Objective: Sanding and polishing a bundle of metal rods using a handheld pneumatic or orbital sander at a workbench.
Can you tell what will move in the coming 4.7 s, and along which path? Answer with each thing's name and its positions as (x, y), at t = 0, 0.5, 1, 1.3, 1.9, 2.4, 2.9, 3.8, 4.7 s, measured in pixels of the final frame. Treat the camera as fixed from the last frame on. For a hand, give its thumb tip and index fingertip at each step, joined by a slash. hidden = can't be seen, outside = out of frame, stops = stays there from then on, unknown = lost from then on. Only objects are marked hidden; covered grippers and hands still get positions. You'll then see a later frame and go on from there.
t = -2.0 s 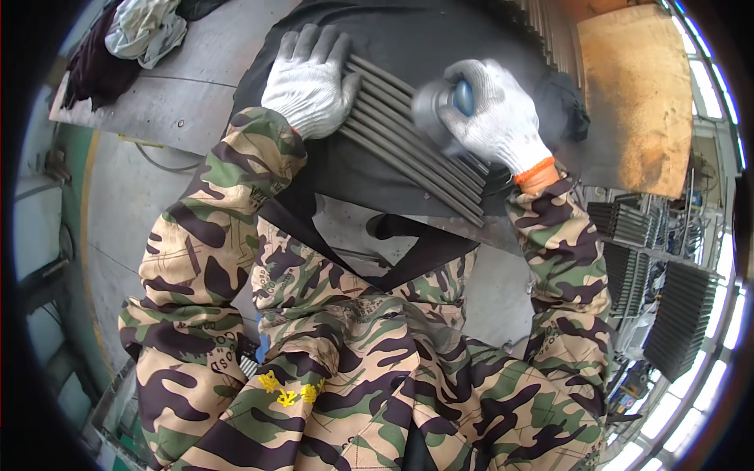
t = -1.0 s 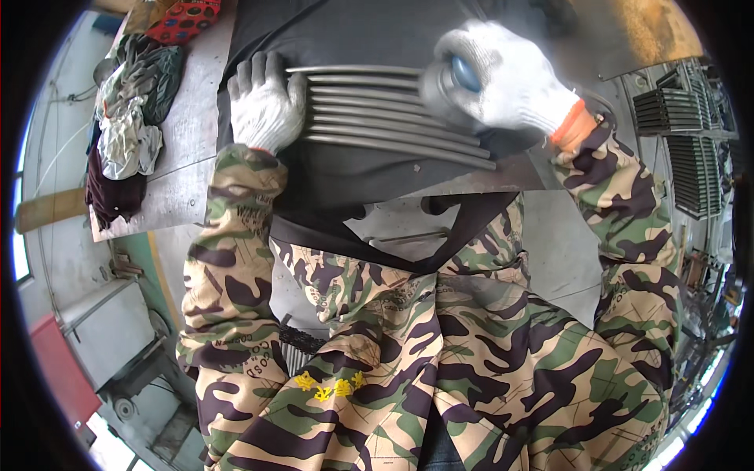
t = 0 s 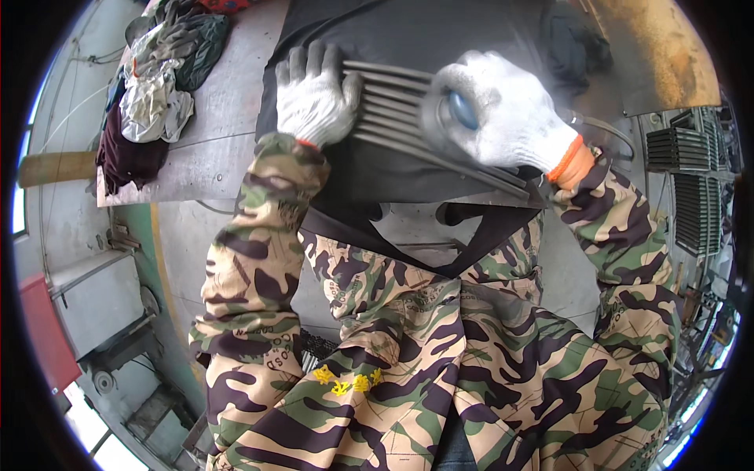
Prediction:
bundle of metal rods: (401, 115) (403, 126) (390, 124) (384, 116) (386, 89) (407, 86) (416, 91) (407, 88) (406, 87)
blue pneumatic orbital sander: (454, 114) (440, 68) (601, 104) (598, 115) (604, 110) (625, 122) stops
left hand: (348, 76)/(330, 52) (356, 107)/(324, 68) (429, 179)/(451, 93) (414, 159)/(427, 78) (407, 129)/(396, 45) (343, 136)/(312, 54) (344, 127)/(311, 55) (329, 116)/(299, 53) (346, 102)/(312, 52)
right hand: (450, 105)/(441, 80) (442, 56)/(428, 32) (606, 101)/(609, 79) (604, 113)/(608, 91) (602, 94)/(614, 72) (498, 66)/(498, 35) (535, 77)/(536, 70) (590, 41)/(591, 34) (595, 65)/(600, 43)

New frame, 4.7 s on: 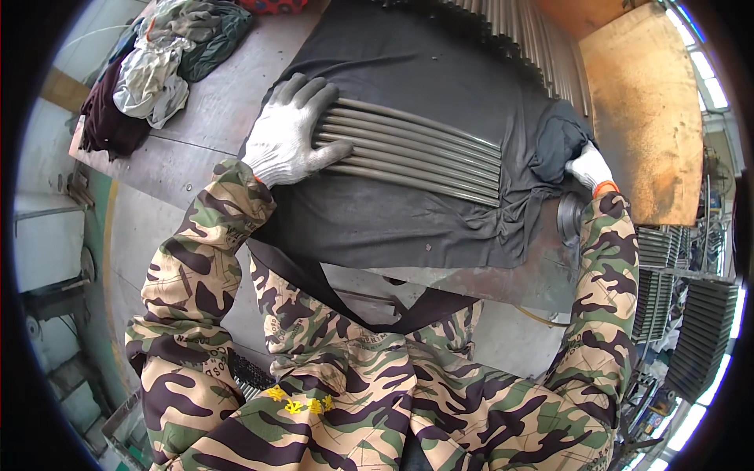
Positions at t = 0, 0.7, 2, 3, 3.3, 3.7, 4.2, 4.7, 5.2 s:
left hand: (342, 145)/(330, 87) (333, 141)/(323, 84) (355, 126)/(347, 84) (336, 125)/(326, 82) (345, 114)/(326, 70) (339, 153)/(331, 87) (346, 167)/(341, 96) (341, 147)/(336, 91) (337, 170)/(327, 106)
right hand: (567, 163)/(578, 143) (603, 157)/(597, 151) (396, 162)/(420, 109) (312, 177)/(334, 102) (421, 180)/(449, 122) (365, 183)/(373, 120) (416, 199)/(453, 140) (393, 185)/(413, 130) (332, 164)/(341, 115)

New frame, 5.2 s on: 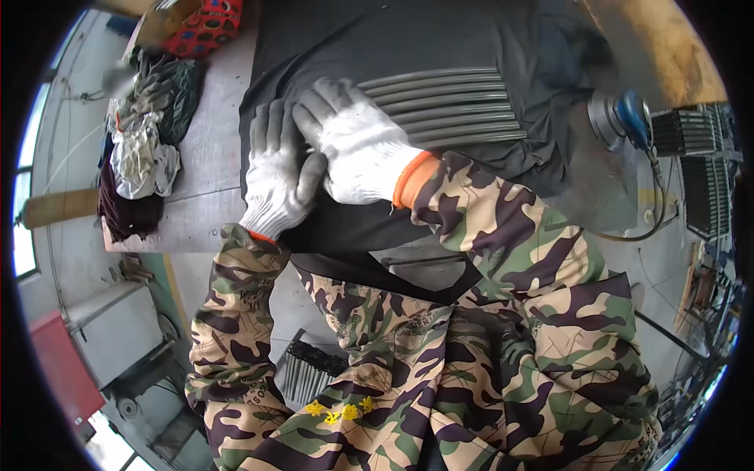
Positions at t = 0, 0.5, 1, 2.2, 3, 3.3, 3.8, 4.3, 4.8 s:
bundle of metal rods: (401, 108) (380, 118) (408, 110) (390, 112) (392, 121) (402, 116) (397, 117) (396, 115) (396, 121)
dark blue-grey rag: (571, 57) (571, 57) (571, 57) (571, 57) (571, 57) (571, 57) (571, 57) (571, 57) (555, 32)
dark green scouring pad: hidden hidden hidden hidden hidden hidden (515, 57) (573, 140) (573, 140)
left hand: (330, 159)/(291, 103) (329, 144)/(289, 97) (309, 151)/(284, 105) (334, 137)/(301, 91) (328, 132)/(311, 92) (309, 138)/(291, 101) (330, 131)/(300, 90) (323, 140)/(294, 92) (337, 174)/(294, 97)
right hand: (322, 155)/(308, 106) (471, 97)/(469, 50) (315, 136)/(303, 90) (428, 128)/(427, 73) (463, 114)/(464, 60) (323, 148)/(298, 102) (521, 115)/(514, 71) (592, 86)/(596, 64) (558, 28)/(572, 16)

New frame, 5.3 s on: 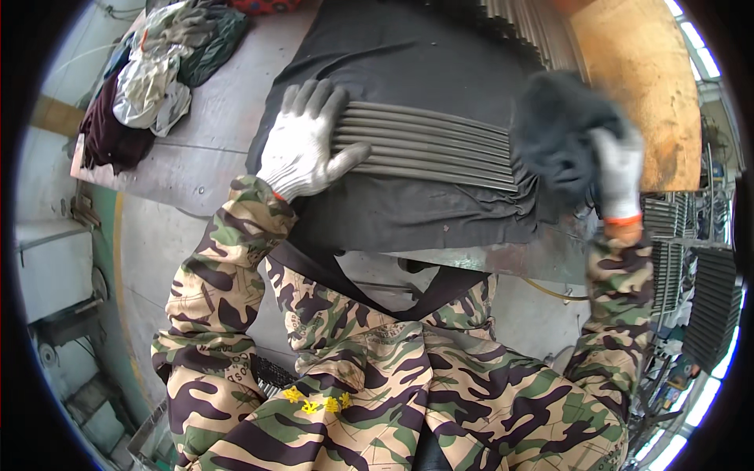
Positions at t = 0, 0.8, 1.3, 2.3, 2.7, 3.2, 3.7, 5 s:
bundle of metal rods: (410, 141) (411, 138) (400, 130) (395, 134) (413, 132) (416, 141) (421, 132) (409, 148)
dark blue-grey rag: (561, 132) (466, 146) (462, 147) (437, 125) (487, 151) (544, 133) (571, 162) (571, 162)
left hand: (363, 149)/(343, 86) (351, 141)/(337, 83) (370, 125)/(348, 74) (312, 120)/(303, 70) (353, 124)/(340, 69) (357, 150)/(338, 89) (335, 162)/(341, 85) (342, 162)/(333, 145)
right hand: (584, 133)/(581, 109) (452, 133)/(466, 92) (424, 141)/(441, 101) (347, 129)/(350, 111) (456, 131)/(461, 99) (536, 107)/(561, 83) (488, 176)/(491, 118) (484, 172)/(479, 153)

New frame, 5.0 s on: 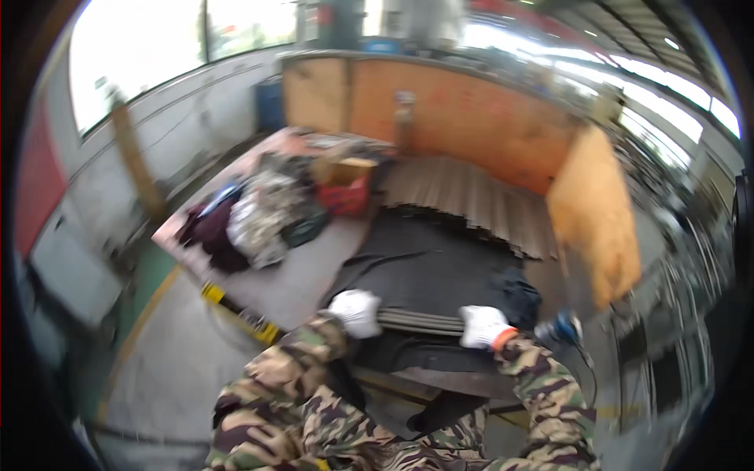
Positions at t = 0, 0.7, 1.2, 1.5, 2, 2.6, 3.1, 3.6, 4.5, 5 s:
bundle of metal rods: (418, 320) (407, 289) (369, 292) (395, 295) (340, 242) (415, 226) (451, 367) (339, 411) outside outside
dark blue-grey rag: (516, 297) (516, 297) (516, 297) (516, 297) (509, 320) (481, 284) (522, 290) (419, 274) (360, 200) (378, 218)
left hand: (374, 323)/(370, 312) (372, 322)/(369, 302) (365, 336)/(360, 314) (357, 330)/(350, 301) (359, 334)/(356, 325) (428, 316)/(427, 301) (419, 449)/(431, 433) (336, 463)/(347, 448) outside outside
right hand: (470, 335)/(467, 324) (456, 241)/(452, 228) (359, 227)/(349, 224) (442, 219)/(434, 214) (515, 318)/(535, 297) (494, 306)/(517, 270) (504, 298)/(484, 283) (438, 249)/(425, 227) (363, 172)/(355, 175) (385, 187)/(376, 194)

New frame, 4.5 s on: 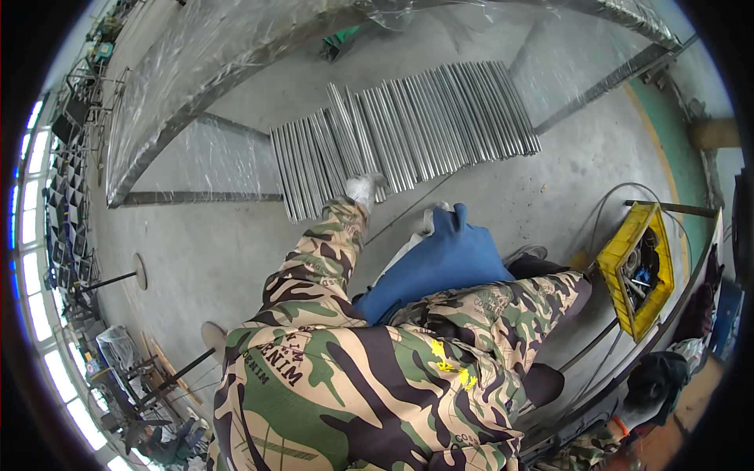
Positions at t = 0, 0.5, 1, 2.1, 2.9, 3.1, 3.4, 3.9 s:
dark blue-grey rag: (655, 379) (635, 390) (621, 404) (544, 467) (573, 420) (577, 395) (575, 414) (589, 408)
left hand: (379, 195)/(383, 188) (363, 186)/(362, 185) (370, 176)/(352, 178) (357, 182)/(350, 184) (341, 215)/(340, 195) (358, 204)/(353, 193) (362, 221)/(358, 208) (328, 229)/(326, 217)
right hand: (668, 387)/(672, 372) (647, 400)/(649, 385) (550, 334)/(552, 326) (559, 460)/(561, 452) (447, 230)/(452, 220) (448, 241)/(451, 230) (473, 279)/(472, 264) (439, 246)/(437, 236)

